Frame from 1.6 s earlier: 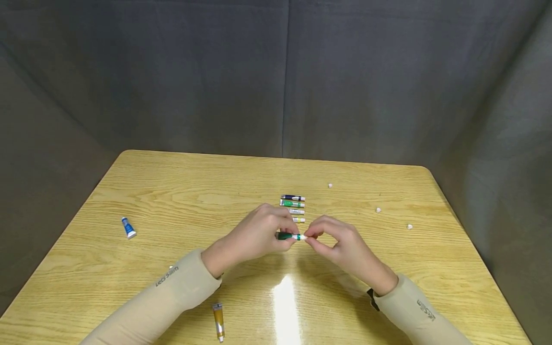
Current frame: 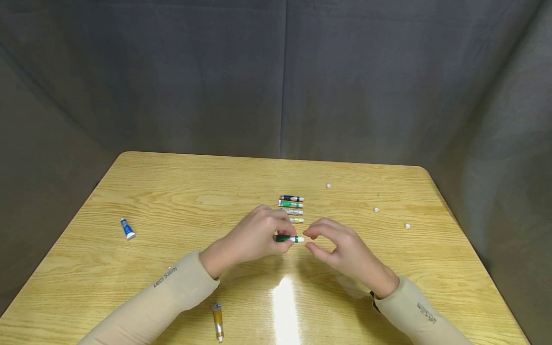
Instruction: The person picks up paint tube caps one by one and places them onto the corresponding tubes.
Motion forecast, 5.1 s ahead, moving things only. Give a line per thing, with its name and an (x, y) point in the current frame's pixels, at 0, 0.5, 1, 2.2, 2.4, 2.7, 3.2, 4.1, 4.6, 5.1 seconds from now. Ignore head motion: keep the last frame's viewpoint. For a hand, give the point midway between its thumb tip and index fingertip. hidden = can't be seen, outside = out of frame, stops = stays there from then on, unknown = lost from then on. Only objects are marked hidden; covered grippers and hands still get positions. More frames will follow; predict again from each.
dark green paint tube: (286, 239) (290, 240) (291, 238) (293, 234) (292, 230) stops
small white cap: (302, 240) (305, 240) (306, 239) (307, 234) (305, 230) stops
right hand: (305, 237) (304, 239) (305, 238) (306, 235) (312, 230) (323, 215) (333, 191) (326, 186) stops

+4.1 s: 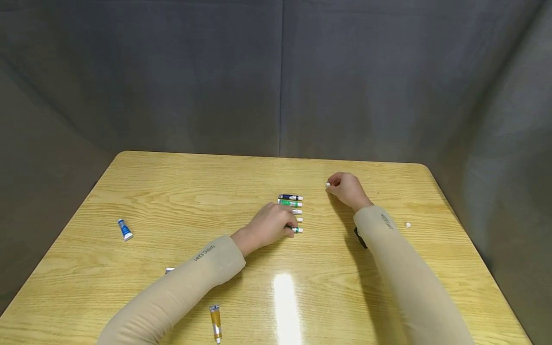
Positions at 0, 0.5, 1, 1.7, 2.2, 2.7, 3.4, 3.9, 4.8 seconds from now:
ochre paint tube: (216, 323) (216, 323) (216, 323) (216, 323) (216, 323) (216, 323) (216, 322) (222, 316) (243, 275)
small white cap: (328, 184) (328, 185) (328, 185) (338, 180) (343, 186) (343, 198) (336, 211) stops
left hand: (295, 230) (296, 229) (295, 229) (279, 221) (257, 240) (239, 273) (224, 314) (228, 313) (246, 273)
right hand: (325, 184) (326, 186) (325, 186) (334, 181) (340, 188) (339, 200) (333, 210) (332, 214) (330, 214)

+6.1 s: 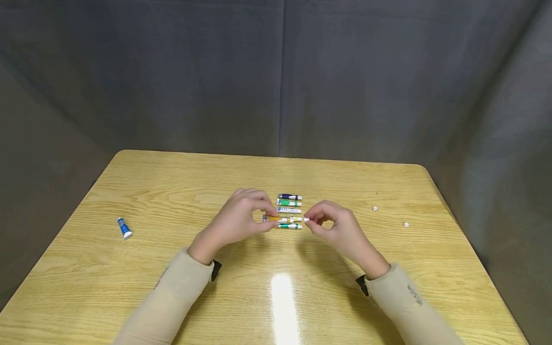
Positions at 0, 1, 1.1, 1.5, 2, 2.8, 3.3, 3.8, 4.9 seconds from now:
ochre paint tube: (279, 219) (284, 221) (284, 221) (285, 222) (283, 222) (283, 225) (284, 225) stops
left hand: (278, 220) (284, 221) (284, 222) (285, 223) (283, 222) (284, 225) stops

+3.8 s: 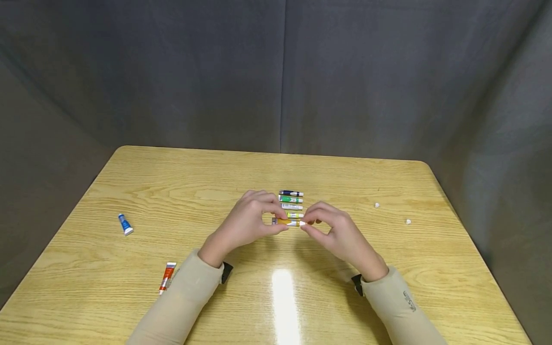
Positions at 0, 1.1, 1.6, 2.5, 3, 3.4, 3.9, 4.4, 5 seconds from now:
left hand: (287, 222) (288, 225) (290, 228) (291, 229) (289, 231) (290, 232) (290, 233) (289, 232) (277, 225)
right hand: (301, 224) (301, 224) (301, 227) (340, 203) (362, 197) (372, 198) (369, 204) (369, 204) (364, 201)

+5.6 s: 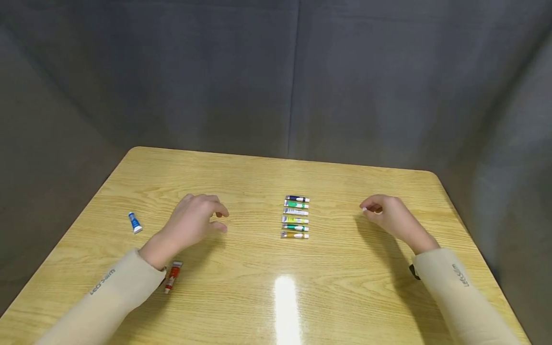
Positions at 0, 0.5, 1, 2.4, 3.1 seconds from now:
red paint tube: (172, 277) (172, 277) (172, 277) (198, 260) (237, 229)
small white cap: (364, 209) (356, 212) (353, 214) (355, 211) (347, 213)
left hand: (231, 222) (200, 243) (183, 265) (209, 262) (245, 232)
right hand: (357, 208) (351, 212) (348, 213) (348, 210) (341, 211)

